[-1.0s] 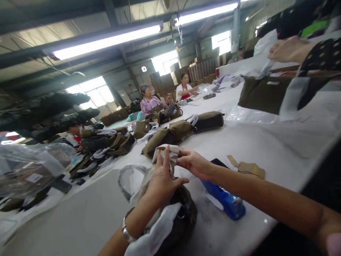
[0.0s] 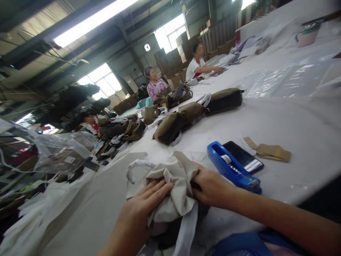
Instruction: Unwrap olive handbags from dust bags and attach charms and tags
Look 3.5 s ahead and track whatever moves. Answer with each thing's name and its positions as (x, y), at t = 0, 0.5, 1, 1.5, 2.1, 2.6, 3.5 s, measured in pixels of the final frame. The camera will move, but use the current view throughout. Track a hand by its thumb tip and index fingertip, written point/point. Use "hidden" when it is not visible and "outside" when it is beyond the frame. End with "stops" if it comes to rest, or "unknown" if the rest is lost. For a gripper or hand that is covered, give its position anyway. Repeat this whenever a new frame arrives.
olive handbag with wrapped handles: (173, 220) (171, 213) (166, 213) (173, 212) (177, 208) (173, 208) (181, 204)
crumpled beige stuffing paper: (172, 188) (179, 192) (181, 201) (181, 188) (181, 182) (180, 187) (184, 181)
left hand: (152, 215)/(173, 186) (182, 215)/(184, 209) (185, 241)/(195, 230) (161, 211)/(179, 203) (176, 189)/(184, 186) (168, 203)/(183, 187) (194, 211)/(198, 185)
right hand: (190, 188)/(183, 181) (195, 185)/(191, 184) (179, 169)/(174, 169) (195, 167)/(192, 167) (203, 189)/(193, 190) (203, 192)/(194, 191) (208, 178)/(198, 173)

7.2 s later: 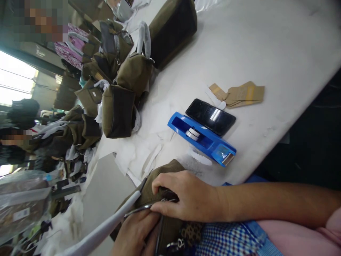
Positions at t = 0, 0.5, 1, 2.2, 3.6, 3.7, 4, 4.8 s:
olive handbag with wrapped handles: (160, 206) (160, 197) (161, 241) (148, 255) (156, 255) (155, 254) (156, 251) (157, 249)
leopard print charm: (191, 233) (193, 229) (195, 225) hidden (184, 244) (187, 244) (188, 245) (191, 243)
right hand: (152, 214)/(155, 198) (146, 221)/(149, 218) (158, 191)/(159, 183) (152, 219)/(156, 191) (156, 188)/(165, 176) unknown

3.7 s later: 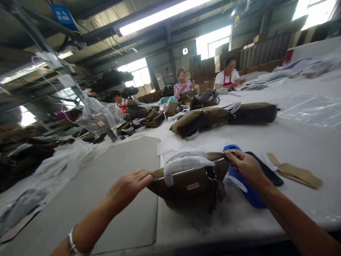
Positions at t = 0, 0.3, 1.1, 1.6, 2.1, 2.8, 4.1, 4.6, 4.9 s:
olive handbag with wrapped handles: (189, 183) (186, 185) (187, 186) (188, 183) (190, 190) (191, 193) hidden hidden hidden
white serrated tie strip: hidden hidden hidden hidden hidden hidden (190, 158) (180, 161) (205, 153)
leopard print charm: (218, 191) (217, 194) (218, 196) (214, 192) (223, 203) hidden hidden hidden hidden
left hand: (152, 180)/(156, 183) (144, 183)/(148, 184) (149, 187)/(147, 186) (161, 183)/(159, 168) (174, 176)/(176, 189) (180, 165)/(180, 155) unknown

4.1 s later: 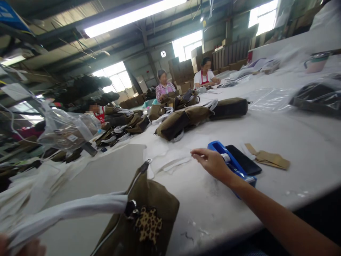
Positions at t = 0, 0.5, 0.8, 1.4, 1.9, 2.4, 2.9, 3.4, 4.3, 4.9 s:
olive handbag with wrapped handles: hidden hidden hidden (173, 201) (173, 208) (174, 213) (174, 212) (176, 212) (168, 196) (157, 195)
white serrated tie strip: (176, 164) (167, 168) (188, 158) (164, 174) (166, 180) (154, 169) (158, 175) (156, 179) (153, 164) (148, 183)
leopard print charm: hidden hidden hidden hidden hidden hidden hidden hidden (203, 188) (193, 186)
right hand: (194, 155)/(190, 154) (174, 164)/(175, 166) (187, 160)/(186, 160) (171, 176)/(171, 184) (180, 187)/(177, 179) (164, 172)/(162, 170) (157, 175)/(159, 174) (164, 180)/(156, 182) (197, 184)/(194, 175) (214, 191)/(211, 193)

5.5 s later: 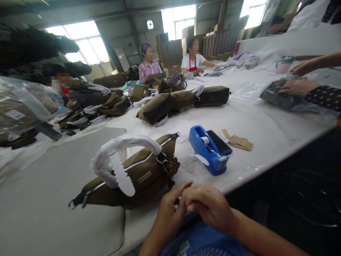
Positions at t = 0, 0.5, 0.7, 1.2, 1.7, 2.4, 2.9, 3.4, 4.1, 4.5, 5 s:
leopard print charm: (172, 166) (172, 166) (172, 166) (172, 166) (172, 166) (172, 166) (173, 169) (172, 174) (175, 174) (172, 173) (168, 176)
left hand: (190, 197)/(192, 185) (178, 195)/(183, 195) (180, 192)/(184, 191) (177, 196)/(180, 194) (197, 197)/(198, 187) (189, 186)/(192, 183) (168, 178)/(164, 172) (171, 177)/(164, 172) (166, 179)/(166, 174) (161, 168)/(164, 163) (159, 170)/(161, 168)
right hand: (191, 200)/(187, 204) (202, 169)/(199, 167) (200, 171)/(195, 170) (201, 190)/(200, 190) (202, 186)/(201, 188) (195, 173)/(192, 175) (178, 172)/(178, 176) (180, 161)/(173, 161) (171, 162)/(168, 164) (168, 160)/(165, 162) (166, 168)/(164, 166)

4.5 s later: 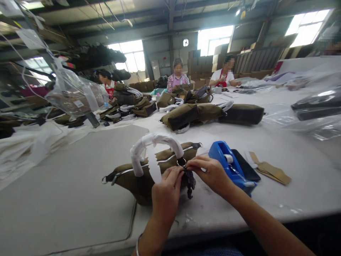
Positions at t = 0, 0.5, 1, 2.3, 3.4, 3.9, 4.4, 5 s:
leopard print charm: (190, 181) (187, 181) (191, 179) (188, 177) (190, 173) (192, 173) stops
left hand: (181, 172)/(184, 168) (180, 173)/(183, 172) (183, 177)/(180, 167) (184, 180)/(184, 174) (176, 169)/(177, 169) (181, 170)/(181, 169) (187, 173)/(189, 172) (193, 175)/(193, 168)
right hand: (189, 166)/(185, 167) (187, 173)/(185, 171) (189, 171)/(189, 170) (193, 168)/(185, 171) (199, 170)/(190, 167) (215, 174)/(210, 168) (215, 164)/(213, 157) (205, 169)/(204, 170)

